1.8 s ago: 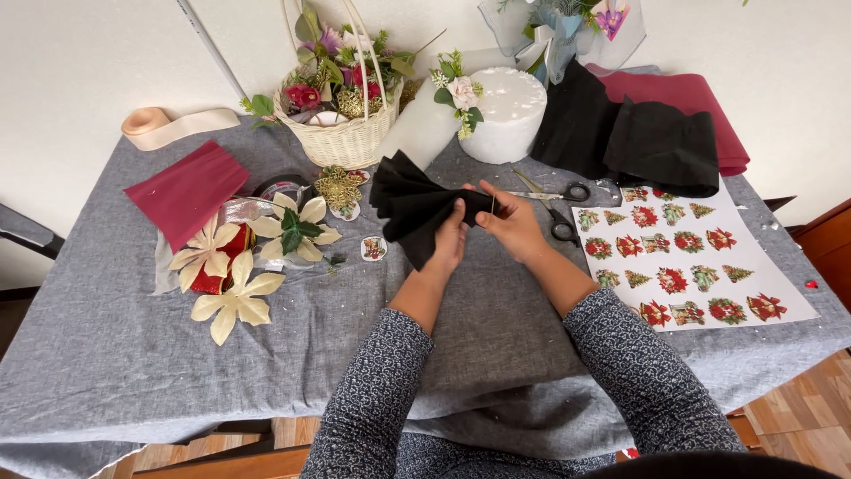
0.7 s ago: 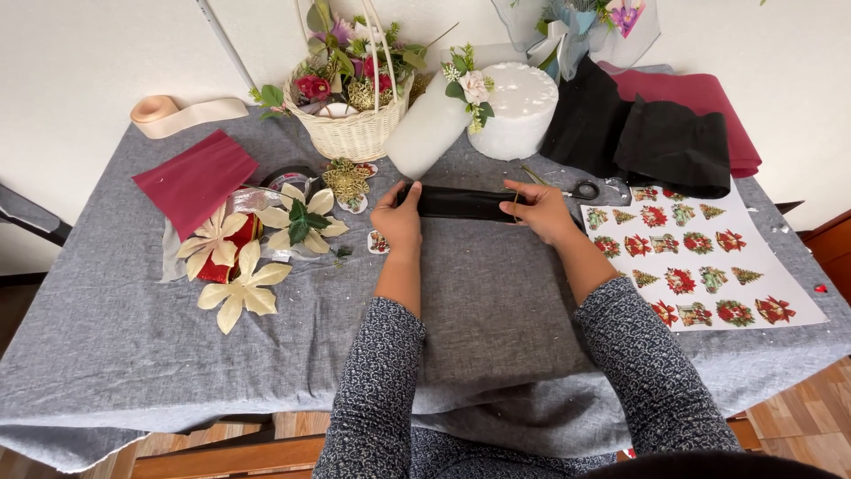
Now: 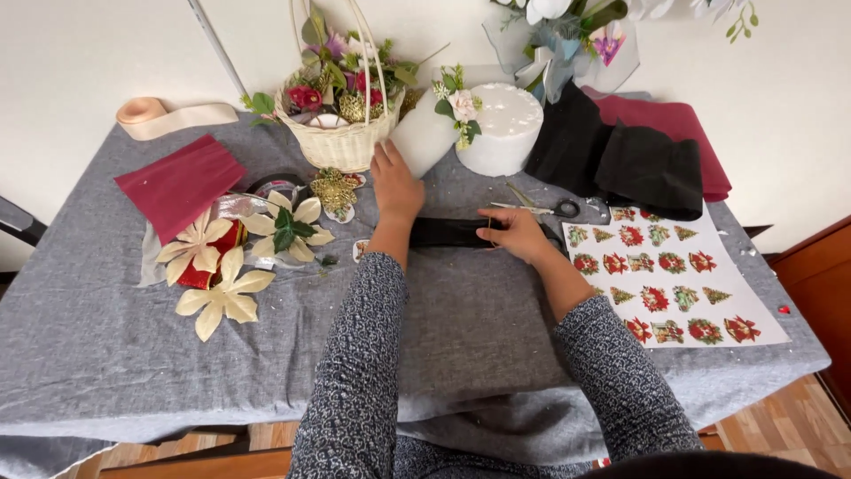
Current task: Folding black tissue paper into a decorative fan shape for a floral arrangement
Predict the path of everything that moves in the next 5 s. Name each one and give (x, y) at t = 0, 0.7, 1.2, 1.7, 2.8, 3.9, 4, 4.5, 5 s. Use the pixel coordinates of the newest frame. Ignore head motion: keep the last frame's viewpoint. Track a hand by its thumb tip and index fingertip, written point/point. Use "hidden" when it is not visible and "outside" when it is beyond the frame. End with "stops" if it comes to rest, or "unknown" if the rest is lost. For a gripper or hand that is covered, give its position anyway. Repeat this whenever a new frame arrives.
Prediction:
black pleated tissue paper: (445, 233) (447, 237) (502, 231) hidden (456, 237) (439, 231) stops
white foam block with flowers: (428, 129) (419, 182) (464, 230) (440, 186) (422, 144) stops
thin tan rubber band: (489, 228) (497, 229) hidden hidden (495, 229) (497, 220) (498, 221) (505, 216) hidden
left hand: (418, 183)/(387, 141) (406, 198)/(393, 182) (441, 172)/(443, 175) (421, 160)/(425, 180) (466, 193)/(452, 171) (479, 220)/(475, 216) (478, 220)/(474, 217) (481, 224)/(479, 219) (479, 237)/(500, 229)
right hand: (477, 231)/(478, 211) (483, 232)/(485, 211) (480, 232)/(479, 219) (489, 233)/(485, 225) (481, 233)/(482, 215) (483, 239)/(484, 207) (483, 240)/(484, 207) (485, 231)/(493, 198) (480, 248)/(480, 215)

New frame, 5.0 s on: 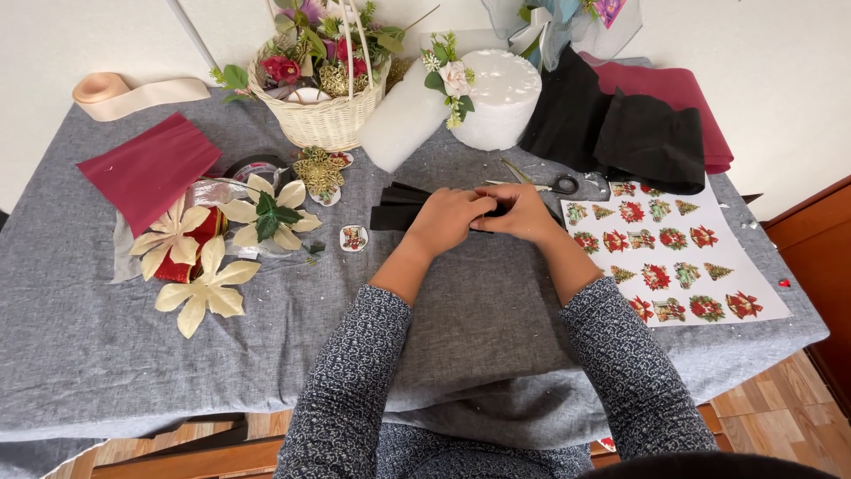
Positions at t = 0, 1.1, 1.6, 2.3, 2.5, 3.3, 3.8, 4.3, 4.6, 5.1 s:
black pleated tissue paper: (428, 209) (424, 189) (435, 200) (436, 206) (432, 210) (438, 214) (437, 214) (440, 214) (440, 214) (449, 217)
thin tan rubber band: hidden (464, 177) (477, 182) (493, 191) (490, 195) (488, 215) hidden hidden hidden (485, 206)
left hand: (471, 215)/(493, 205) (428, 167)/(422, 186) (455, 175)/(445, 200) (469, 194)/(459, 207) (469, 206)/(483, 208) (487, 205)/(501, 186) (486, 212)/(487, 203) (498, 226)/(493, 195) (493, 207)/(500, 187) (488, 200)/(483, 205)
right hand: (472, 226)/(472, 191) (518, 168)/(506, 195) (505, 181)/(512, 163) (473, 211)/(485, 167) (475, 212)/(485, 172) (482, 202)/(484, 208) (478, 209)/(479, 209) (479, 207)/(483, 203) (489, 205)/(490, 198) (486, 196)/(490, 194)

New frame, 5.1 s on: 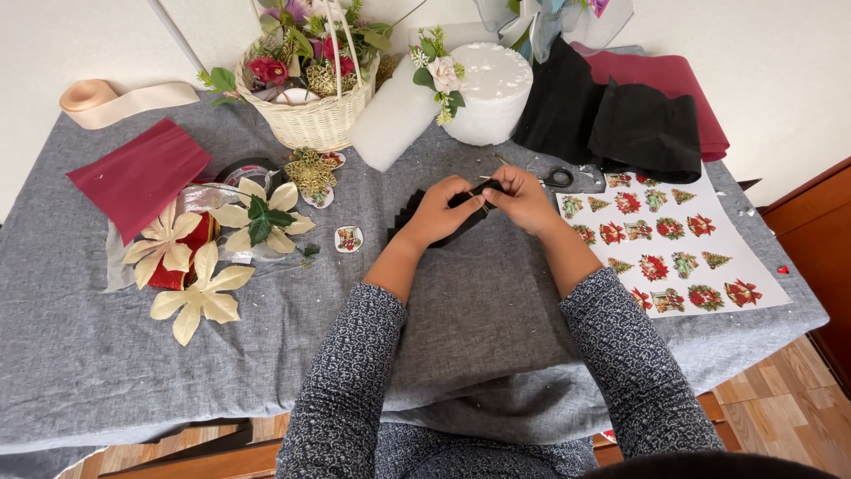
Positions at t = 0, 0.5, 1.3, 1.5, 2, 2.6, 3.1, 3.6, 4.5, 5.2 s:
black pleated tissue paper: (444, 213) (452, 219) (432, 215) (435, 214) (438, 210) (430, 217) (430, 218) (428, 216) (427, 182) (460, 154)
thin tan rubber band: (480, 201) (481, 204) (476, 201) (475, 200) (463, 192) (476, 192) (477, 205) (480, 208) (473, 200) (497, 197)
left hand: (482, 194)/(478, 200) (479, 190)/(482, 191) (457, 177)/(468, 187) (467, 180)/(474, 191) (482, 196)/(475, 178) (472, 202)/(477, 188) (477, 207)/(479, 200) (475, 218)/(470, 218) (452, 183)/(466, 173) (414, 179)/(393, 147)
right hand: (481, 190)/(485, 188) (481, 190)/(485, 187) (469, 193)/(471, 203) (476, 191)/(478, 201) (479, 192)/(486, 195) (482, 188)/(483, 186) (480, 201)/(477, 200) (480, 208)/(480, 211) (506, 174)/(486, 197) (488, 180)/(487, 182)

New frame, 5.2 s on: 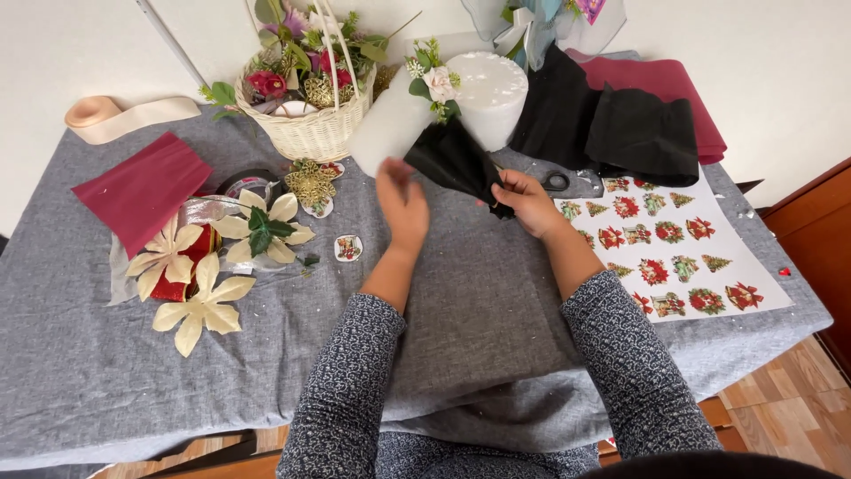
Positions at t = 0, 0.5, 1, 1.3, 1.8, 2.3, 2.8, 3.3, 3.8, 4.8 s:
black pleated tissue paper: (457, 162) (451, 192) (449, 193) (447, 193) (447, 190) (447, 193) (445, 178) (467, 157) (488, 158) (441, 147)
left hand: (412, 188)/(391, 157) (436, 169)/(442, 167) (411, 162)/(444, 165) (401, 166)/(439, 168) (414, 161)/(438, 163) (481, 214)/(449, 184) (476, 208)/(464, 187) (485, 209)/(482, 210) (483, 212)/(474, 206) (450, 177)/(437, 174)
right hand: (485, 187)/(485, 189) (479, 202)/(484, 201) (491, 206)/(479, 188) (491, 211)/(475, 191) (489, 208)/(482, 186) (476, 199)/(476, 193) (477, 198)/(474, 194) (487, 190)/(484, 194) (521, 163)/(511, 191) (512, 175)/(500, 196)

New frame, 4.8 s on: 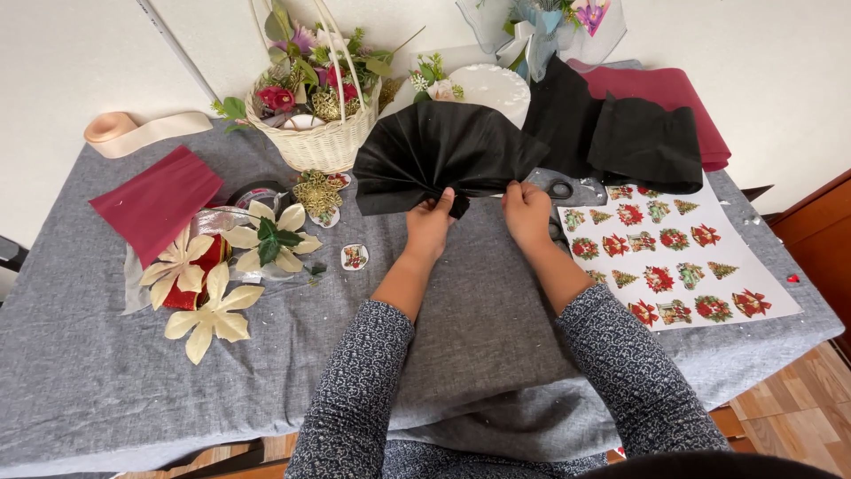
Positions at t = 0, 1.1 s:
black pleated tissue paper: (444, 157) (484, 164)
left hand: (453, 186)/(441, 183) (481, 197)/(468, 176)
right hand: (515, 183)/(503, 204) (463, 217)/(475, 203)

